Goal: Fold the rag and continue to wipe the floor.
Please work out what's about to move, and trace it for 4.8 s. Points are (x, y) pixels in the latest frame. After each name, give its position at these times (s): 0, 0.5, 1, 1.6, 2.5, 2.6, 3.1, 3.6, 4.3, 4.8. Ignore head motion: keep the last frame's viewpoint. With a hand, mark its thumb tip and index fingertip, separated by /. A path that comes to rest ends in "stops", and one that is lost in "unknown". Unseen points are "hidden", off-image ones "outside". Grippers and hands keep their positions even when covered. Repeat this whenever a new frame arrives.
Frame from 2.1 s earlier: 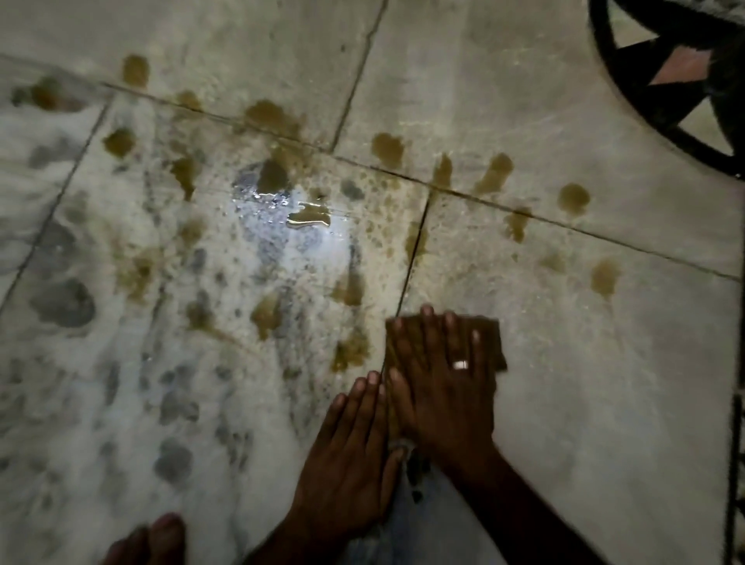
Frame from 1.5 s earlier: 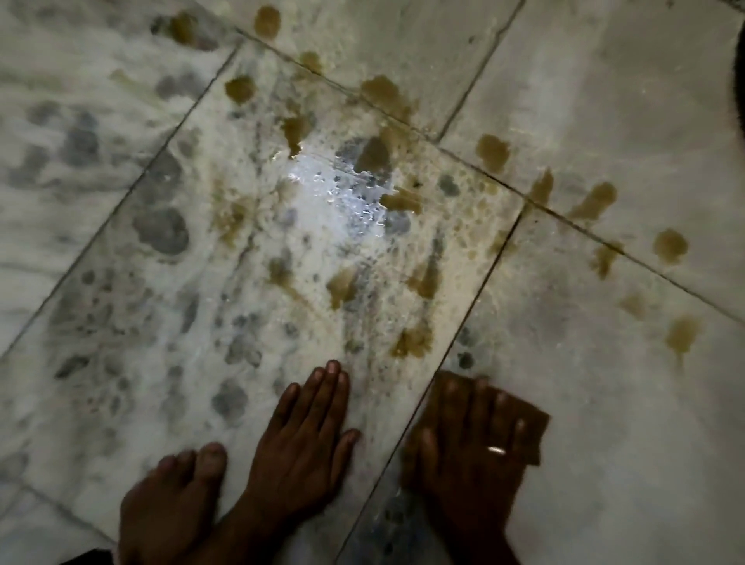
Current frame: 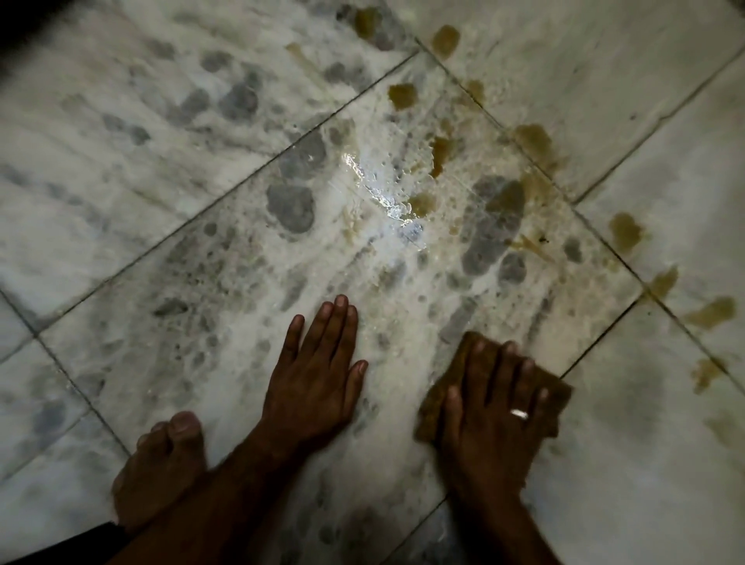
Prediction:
mustard yellow rag: (494, 396) (438, 237) (396, 353) (494, 230) (408, 201) (421, 229) (346, 147) (367, 194) (349, 140) (314, 29)
left hand: (357, 356)/(345, 305) (308, 306)/(291, 260) (305, 303)/(285, 257) (301, 304)/(283, 259) (304, 315)/(284, 267) (306, 316)/(286, 267) (278, 182)/(251, 150) (266, 143)/(237, 107) (263, 149)/(236, 109) (259, 145)/(239, 113)
right hand: (459, 390)/(487, 349) (406, 237)/(412, 191) (358, 359)/(362, 306) (465, 225)/(486, 186) (382, 207)/(395, 161) (394, 233)/(416, 191) (315, 152)/(313, 108) (335, 196)/(359, 157) (318, 146)/(336, 100) (279, 26)/outside

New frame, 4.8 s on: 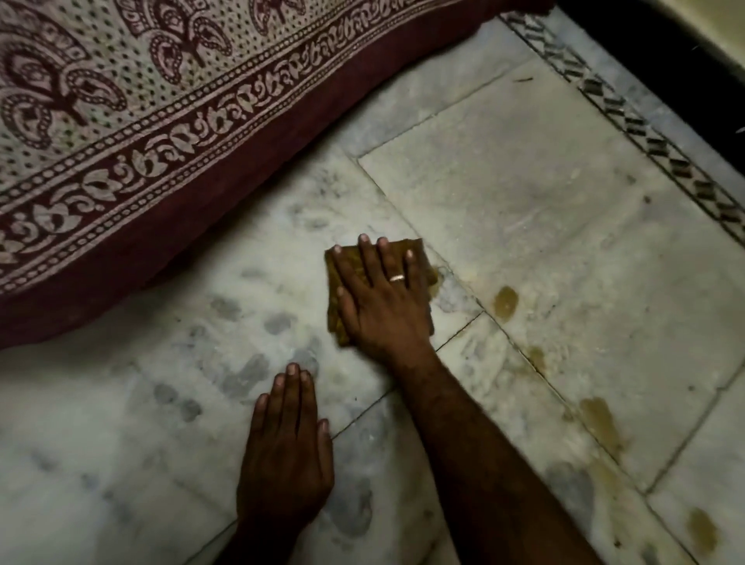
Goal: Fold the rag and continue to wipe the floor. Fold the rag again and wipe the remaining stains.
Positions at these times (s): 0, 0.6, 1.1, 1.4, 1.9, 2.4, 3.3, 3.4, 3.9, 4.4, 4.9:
mustard yellow rag: (380, 291) (382, 361) (541, 339) (517, 451) (441, 292) (538, 435) (477, 512) (476, 505) outside outside outside
left hand: (318, 422)/(297, 377) (316, 424)/(293, 381) (324, 422)/(299, 378) (326, 424)/(303, 378) (323, 424)/(304, 377) (319, 424)/(301, 379) (333, 491)/(309, 441) (375, 537)/(356, 486) outside/(495, 520) outside outside
right hand: (346, 289)/(345, 248) (340, 356)/(347, 311) (520, 321)/(544, 292) (488, 432)/(522, 402) (410, 277)/(424, 244) (509, 412)/(543, 384) outside/(484, 524) (494, 562)/(494, 533) outside outside outside

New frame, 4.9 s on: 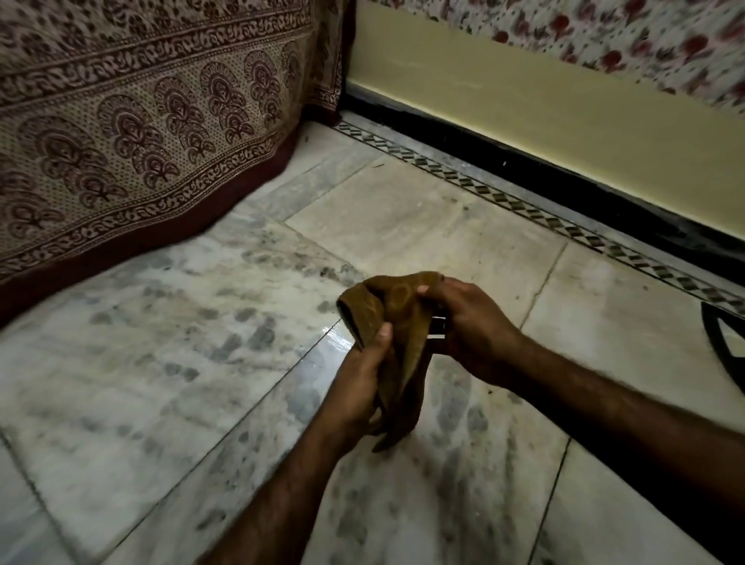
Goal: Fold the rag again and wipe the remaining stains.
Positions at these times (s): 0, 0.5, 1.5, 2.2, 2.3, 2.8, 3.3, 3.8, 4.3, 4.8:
mustard yellow rag: (393, 338) (400, 349) (408, 327) (445, 324) (449, 321) (398, 355) (414, 345) (418, 372) (404, 399) (404, 403)
left hand: (390, 323)/(411, 328) (356, 344)/(359, 321) (347, 338)/(336, 291) (380, 366)/(402, 339) (384, 391)/(428, 362) (398, 379)/(391, 318) (413, 360)/(406, 301) (411, 392)/(403, 345) (386, 419)/(376, 402) (355, 372)/(344, 349)
right hand: (418, 289)/(401, 295) (451, 320)/(438, 317) (488, 332)/(469, 296) (489, 286)/(492, 281) (486, 285)/(487, 278) (421, 360)/(422, 338) (409, 398)/(426, 359) (448, 391)/(439, 372) (402, 418)/(398, 395) (376, 409)/(377, 373)

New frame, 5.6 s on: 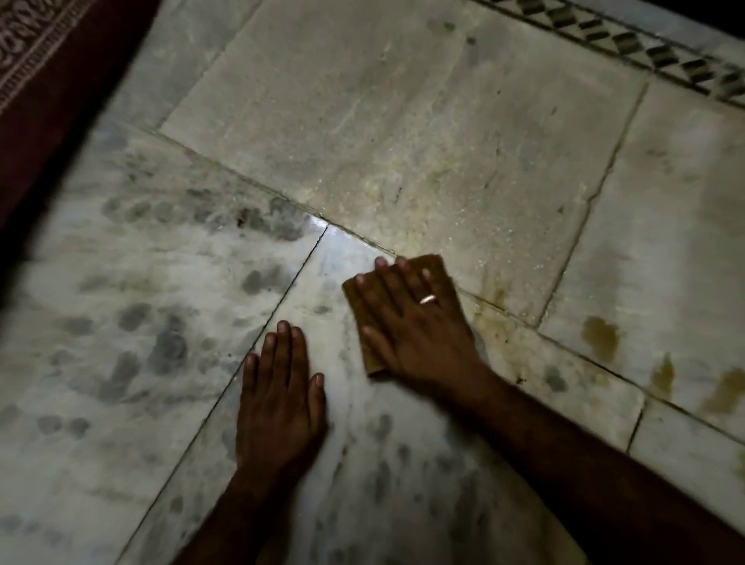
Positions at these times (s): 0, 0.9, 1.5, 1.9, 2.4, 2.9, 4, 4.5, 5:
mustard yellow rag: (404, 315) (547, 264) (504, 264) (628, 380) (558, 332) (520, 534) (626, 455) (670, 530) (740, 360)
left hand: (312, 375)/(290, 332) (395, 308)/(370, 267) (395, 306)/(374, 260) (408, 315)/(391, 269) (418, 374)/(407, 324) (412, 392)/(398, 340) (568, 379)/(560, 330) (606, 349)/(606, 300) (598, 344)/(607, 297)
right hand: (373, 320)/(371, 274) (519, 258)/(540, 220) (472, 258)/(489, 216) (594, 371)/(625, 332) (520, 329)/(536, 286) (472, 544)/(473, 480) (579, 441)/(601, 389) (634, 506)/(679, 480) (712, 340)/(740, 306)

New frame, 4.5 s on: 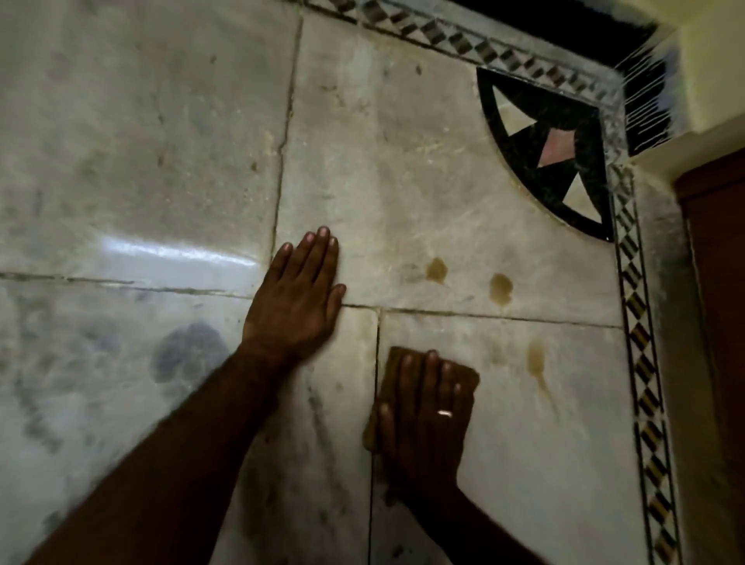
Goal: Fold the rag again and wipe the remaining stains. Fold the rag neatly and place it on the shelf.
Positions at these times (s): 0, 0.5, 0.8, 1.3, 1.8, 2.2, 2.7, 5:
mustard yellow rag: (421, 405) (437, 249) (449, 342) (492, 261) (457, 393) (478, 324) (542, 500) (357, 416)
left hand: (337, 284)/(326, 239) (330, 281)/(323, 235) (328, 281)/(323, 237) (327, 286)/(320, 238) (327, 284)/(321, 236) (399, 298)/(386, 249) (459, 317)/(461, 276) (297, 289)/(377, 292)
right hand: (396, 401)/(420, 363) (415, 242)/(426, 206) (425, 335)/(450, 300) (474, 249)/(491, 223) (429, 379)/(462, 345) (453, 314)/(475, 278) (527, 485)/(558, 475) (456, 368)/(411, 375)

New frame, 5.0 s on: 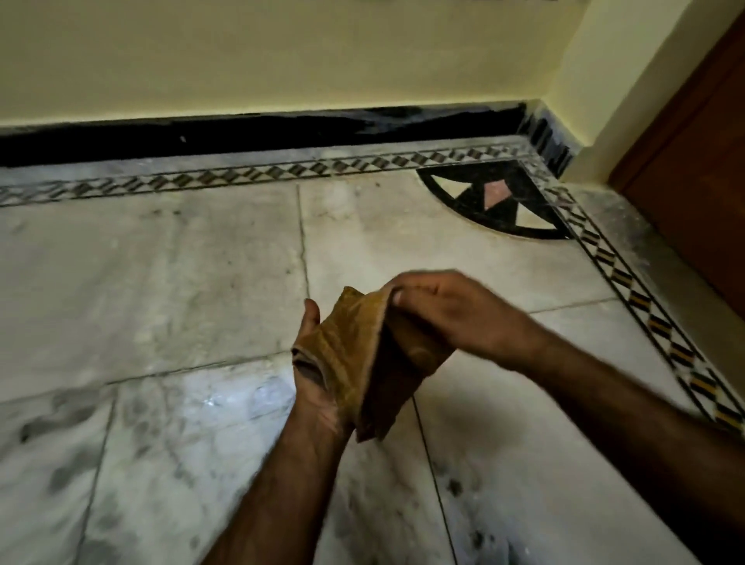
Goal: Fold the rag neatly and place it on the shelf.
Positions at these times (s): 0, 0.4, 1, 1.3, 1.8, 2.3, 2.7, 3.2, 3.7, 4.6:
mustard yellow rag: (367, 355) (356, 337) (339, 307) (363, 274) (353, 259) (406, 232) (380, 247) (402, 200) (380, 192) (404, 206)

